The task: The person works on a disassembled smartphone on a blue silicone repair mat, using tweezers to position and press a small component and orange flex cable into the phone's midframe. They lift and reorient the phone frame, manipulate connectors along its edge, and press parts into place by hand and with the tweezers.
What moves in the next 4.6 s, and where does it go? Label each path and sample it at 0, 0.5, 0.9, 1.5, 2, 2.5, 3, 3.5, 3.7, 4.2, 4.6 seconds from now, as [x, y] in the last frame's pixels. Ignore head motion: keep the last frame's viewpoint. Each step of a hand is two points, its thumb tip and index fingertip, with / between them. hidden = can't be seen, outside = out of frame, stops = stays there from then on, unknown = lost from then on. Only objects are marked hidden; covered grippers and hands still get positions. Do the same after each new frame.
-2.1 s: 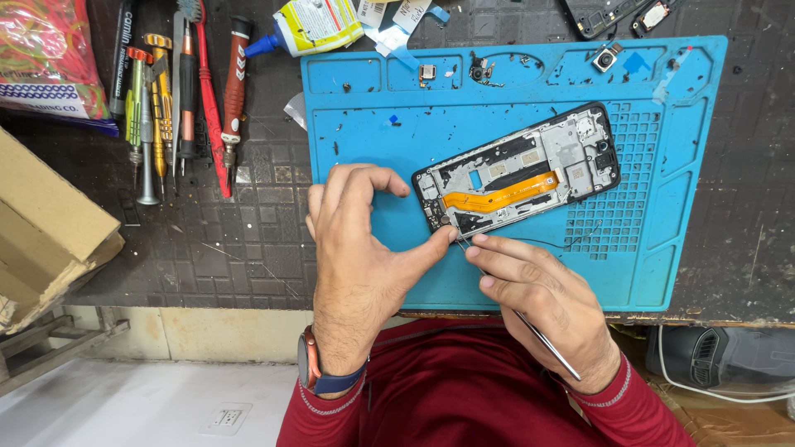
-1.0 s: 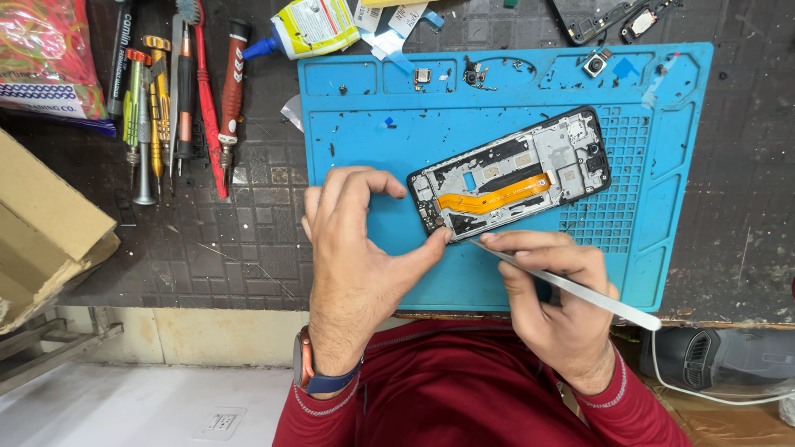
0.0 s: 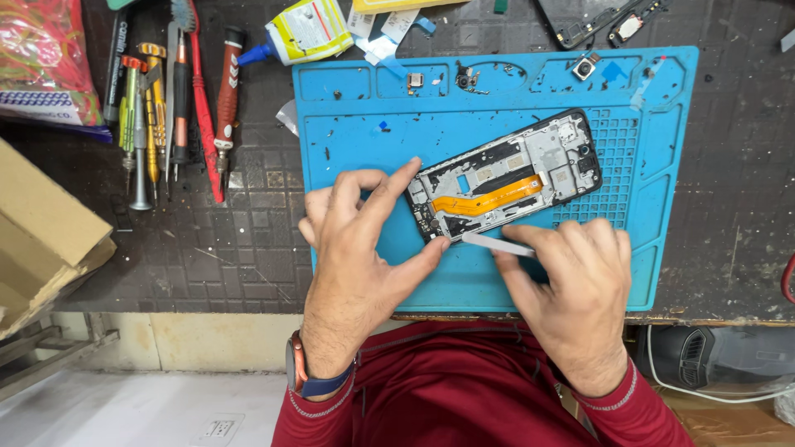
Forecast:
metal tweezers: [532, 252] [521, 248] [506, 245] [545, 238] [563, 272] [555, 264] [559, 268] [558, 268] [558, 272] [561, 270] [567, 266]
thin black antenna cable: [499, 236] [501, 233] [503, 232] [505, 229] [512, 231] [510, 229] [512, 227] [514, 224] [514, 224] stops
left hand: [442, 249]/[418, 164] [443, 249]/[420, 168] [442, 243]/[420, 166] [449, 249]/[421, 170] [451, 248]/[423, 169] [449, 248]/[420, 170] [455, 242]/[419, 171] stops
right hand: [501, 253]/[513, 234] [497, 247]/[509, 229] [487, 248]/[496, 230] [523, 232]/[532, 232] [512, 266]/[532, 251] [503, 256]/[531, 242] [506, 257]/[536, 248] [506, 257]/[537, 247] [505, 257]/[538, 249] [506, 255]/[540, 247] [514, 250]/[546, 243]

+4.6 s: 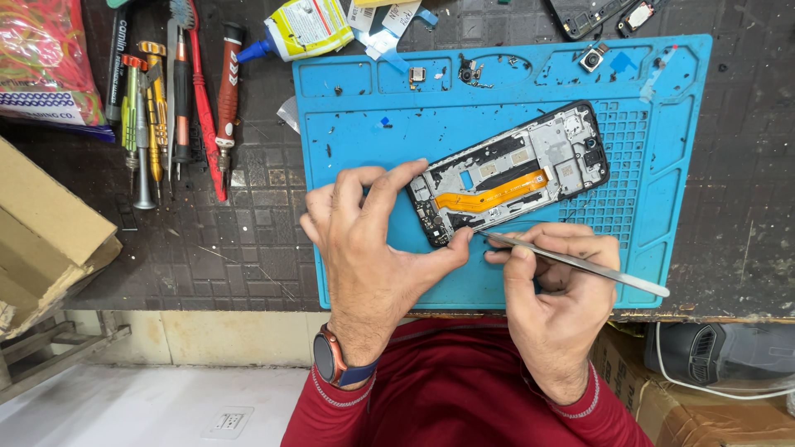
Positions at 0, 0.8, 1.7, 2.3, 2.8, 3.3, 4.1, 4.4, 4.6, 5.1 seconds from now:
metal tweezers: [574, 262] [626, 235] [674, 232] [670, 239] [668, 237] [664, 240] [647, 242] [624, 262] [575, 264] [575, 253]
right hand: [519, 246]/[552, 239] [564, 223]/[596, 215] [605, 207]/[645, 208] [600, 213]/[639, 211] [595, 213]/[637, 211] [594, 215]/[625, 212] [576, 219]/[600, 219] [552, 238]/[581, 233] [516, 248]/[542, 237] [513, 239]/[537, 230]

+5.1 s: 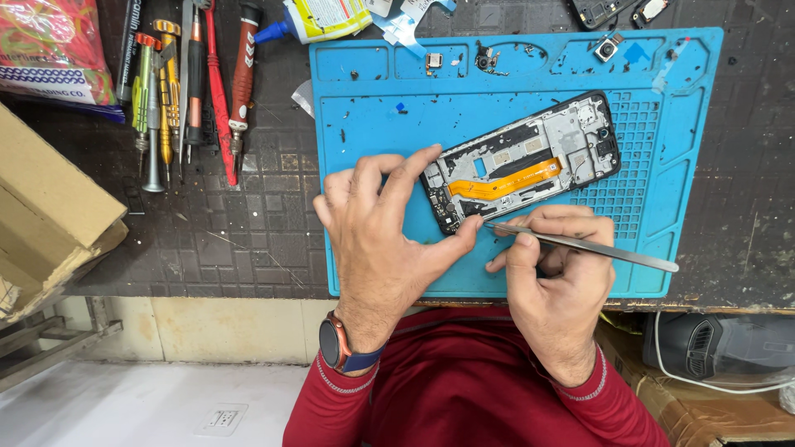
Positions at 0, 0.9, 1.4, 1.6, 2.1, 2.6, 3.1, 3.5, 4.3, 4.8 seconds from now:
metal tweezers: [581, 245] [585, 248] [663, 224] [678, 222] [668, 228] [605, 274] [512, 255] [501, 254] [505, 269] [508, 276]
left hand: [473, 226]/[432, 153] [475, 226]/[430, 154] [472, 226]/[429, 155] [472, 226]/[430, 154] [457, 217]/[426, 151] [453, 213]/[423, 158] [447, 228]/[427, 156] [450, 229]/[425, 156] stops
right hand: [519, 231]/[544, 222] [520, 229]/[545, 220] [586, 205]/[613, 202] [601, 201]/[633, 197] [598, 205]/[628, 205] [561, 268]/[555, 249] [505, 257]/[493, 210] [488, 251]/[474, 216] [505, 255]/[467, 227] [512, 261]/[476, 227]

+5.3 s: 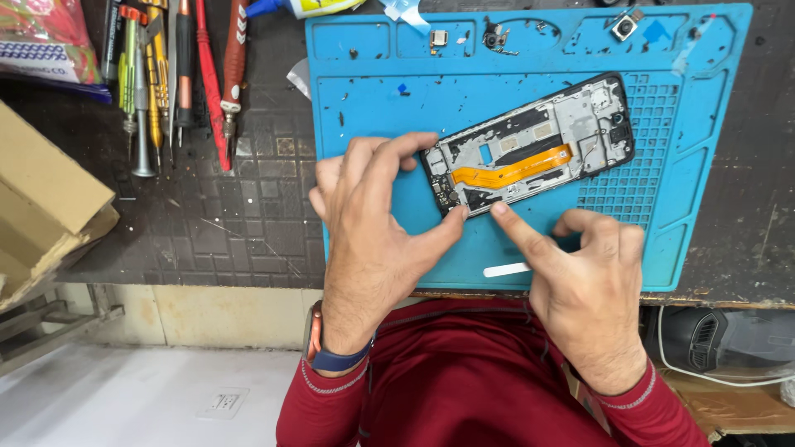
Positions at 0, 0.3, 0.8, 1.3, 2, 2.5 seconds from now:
left hand: [457, 217]/[431, 142] [475, 219]/[433, 140] [463, 221]/[433, 136] [451, 208]/[431, 139] [456, 213]/[432, 138] [458, 211]/[431, 142]

